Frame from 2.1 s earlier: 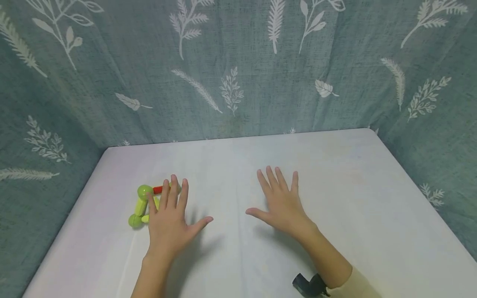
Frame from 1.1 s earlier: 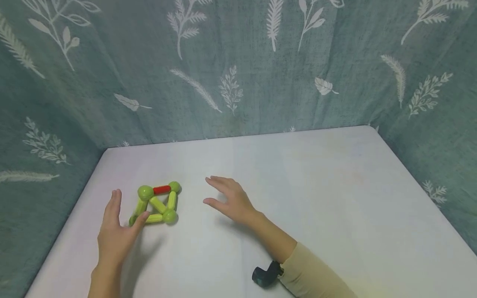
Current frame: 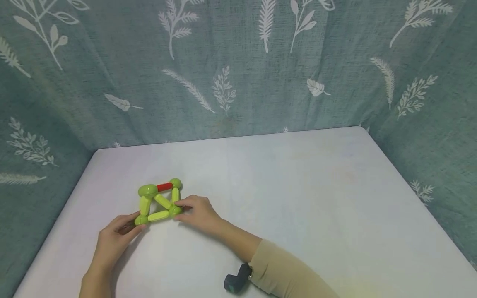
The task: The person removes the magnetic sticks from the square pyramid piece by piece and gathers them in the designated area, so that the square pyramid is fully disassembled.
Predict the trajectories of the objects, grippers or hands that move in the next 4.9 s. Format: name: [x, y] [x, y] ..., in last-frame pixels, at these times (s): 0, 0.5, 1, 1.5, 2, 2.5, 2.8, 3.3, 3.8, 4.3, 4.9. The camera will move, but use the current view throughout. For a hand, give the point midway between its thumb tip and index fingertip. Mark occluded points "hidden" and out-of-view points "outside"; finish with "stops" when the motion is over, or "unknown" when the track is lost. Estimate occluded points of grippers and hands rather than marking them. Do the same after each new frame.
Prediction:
magnetic stick pyramid frame: [159, 203] [170, 201] [183, 203] [196, 203] [206, 201] [226, 198] [235, 197] [244, 209] [246, 218] [244, 223] [243, 223]
green magnetic ball: [151, 191] [163, 189] [177, 190] [191, 189] [205, 188] [225, 186] [236, 184] [244, 197] [246, 203] [244, 208] [243, 207]
red magnetic stick: [165, 187] [175, 185] [189, 186] [202, 185] [216, 185] [237, 184] [245, 181] [254, 193] [256, 199] [254, 202] [253, 203]
lime green magnetic stick: hidden hidden hidden hidden [198, 188] [218, 186] [227, 184] [234, 195] [236, 200] [234, 205] [234, 205]
lime green magnetic stick: [145, 207] [158, 205] [172, 206] [186, 205] [199, 204] [219, 201] [228, 199] [236, 211] [238, 219] [237, 223] [236, 224]
left hand: [139, 218] [152, 216] [167, 218] [179, 218] [192, 217] [211, 214] [219, 211] [226, 223] [231, 227] [230, 230] [228, 206]
right hand: [169, 210] [180, 208] [194, 209] [206, 208] [219, 209] [239, 209] [246, 208] [256, 221] [260, 226] [260, 231] [260, 231]

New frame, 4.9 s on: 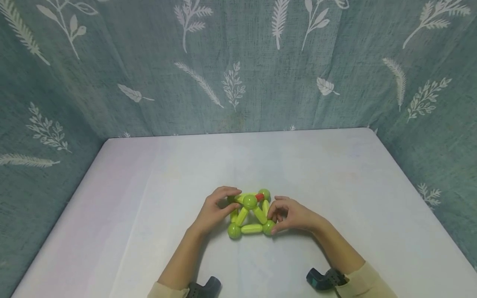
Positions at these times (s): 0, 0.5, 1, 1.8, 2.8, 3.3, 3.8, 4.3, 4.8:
magnetic stick pyramid frame: [250, 214] [251, 215] [254, 218] [253, 219] [253, 218] [252, 213] [244, 204] [248, 197] [247, 194]
green magnetic ball: [250, 201] [251, 204] [253, 205] [254, 205] [255, 202] [256, 198] [257, 195] [261, 194] [262, 201]
lime green magnetic stick: [240, 199] [242, 201] [244, 204] [243, 205] [243, 202] [242, 199] [242, 191] [251, 184] [252, 181]
lime green magnetic stick: [242, 217] [242, 219] [246, 222] [245, 221] [246, 214] [242, 209] [238, 204] [240, 193] [239, 186]
left hand: [234, 200] [237, 203] [241, 206] [240, 205] [239, 218] [246, 214] [253, 219] [246, 216] [244, 210]
right hand: [264, 225] [261, 219] [246, 208] [243, 208] [245, 205] [246, 200] [246, 196] [251, 196] [253, 202]

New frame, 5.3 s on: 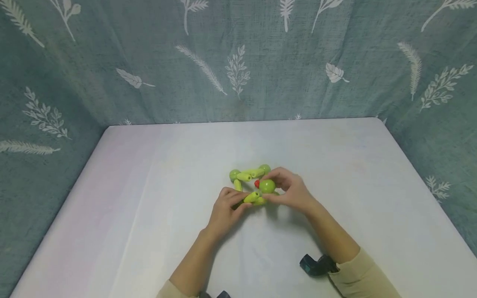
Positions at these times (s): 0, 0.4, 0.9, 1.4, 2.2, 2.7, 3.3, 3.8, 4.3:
green magnetic ball: [268, 186] [293, 163] [293, 160] [299, 158] [287, 148] [286, 146] stops
left hand: [245, 199] [242, 195] [238, 194] [240, 192] [240, 190] [240, 190] [241, 191] stops
right hand: [259, 187] [281, 163] [284, 159] [290, 156] [280, 147] [276, 146] [274, 141] [275, 144] [277, 156]

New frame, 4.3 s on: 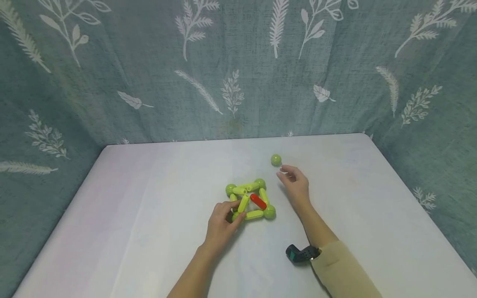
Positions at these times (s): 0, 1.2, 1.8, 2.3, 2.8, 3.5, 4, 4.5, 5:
red magnetic stick: [258, 201] [255, 200] [257, 203] [256, 204] [261, 196] [281, 175] stops
left hand: [238, 208] [237, 211] [245, 218] stops
right hand: [272, 170] [249, 206] [249, 210] [248, 208] [253, 196] [273, 176] stops

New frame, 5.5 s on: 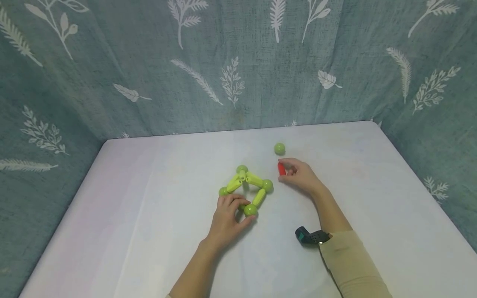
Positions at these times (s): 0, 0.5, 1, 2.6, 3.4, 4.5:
magnetic stick pyramid frame: [246, 190] [246, 190] [247, 194] [235, 191] stops
lime green magnetic stick: [254, 180] [254, 179] [256, 188] [254, 189] [298, 165] [293, 168]
right hand: [272, 170] [273, 168] [265, 175] [251, 183] [289, 161] [286, 169]

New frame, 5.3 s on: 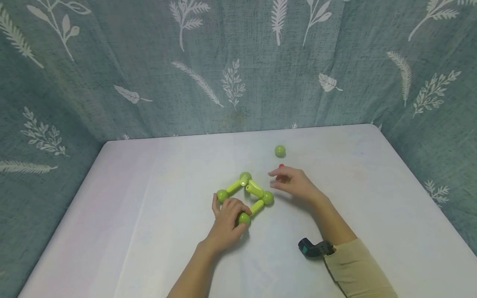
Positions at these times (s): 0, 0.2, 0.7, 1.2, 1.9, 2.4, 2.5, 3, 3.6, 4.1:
magnetic stick pyramid frame: [245, 198] [245, 197] [245, 197] [246, 200] [248, 196] [247, 199] [247, 199] [245, 197] [234, 193] [235, 193]
lime green magnetic stick: [254, 190] [254, 191] [254, 190] [256, 195] [257, 196] [259, 198] [264, 198] [265, 193] [251, 200] [262, 184]
right hand: [266, 179] [274, 173] [289, 172] [289, 169] [260, 187] [254, 204] [256, 203] [256, 199] [244, 203] [253, 187]

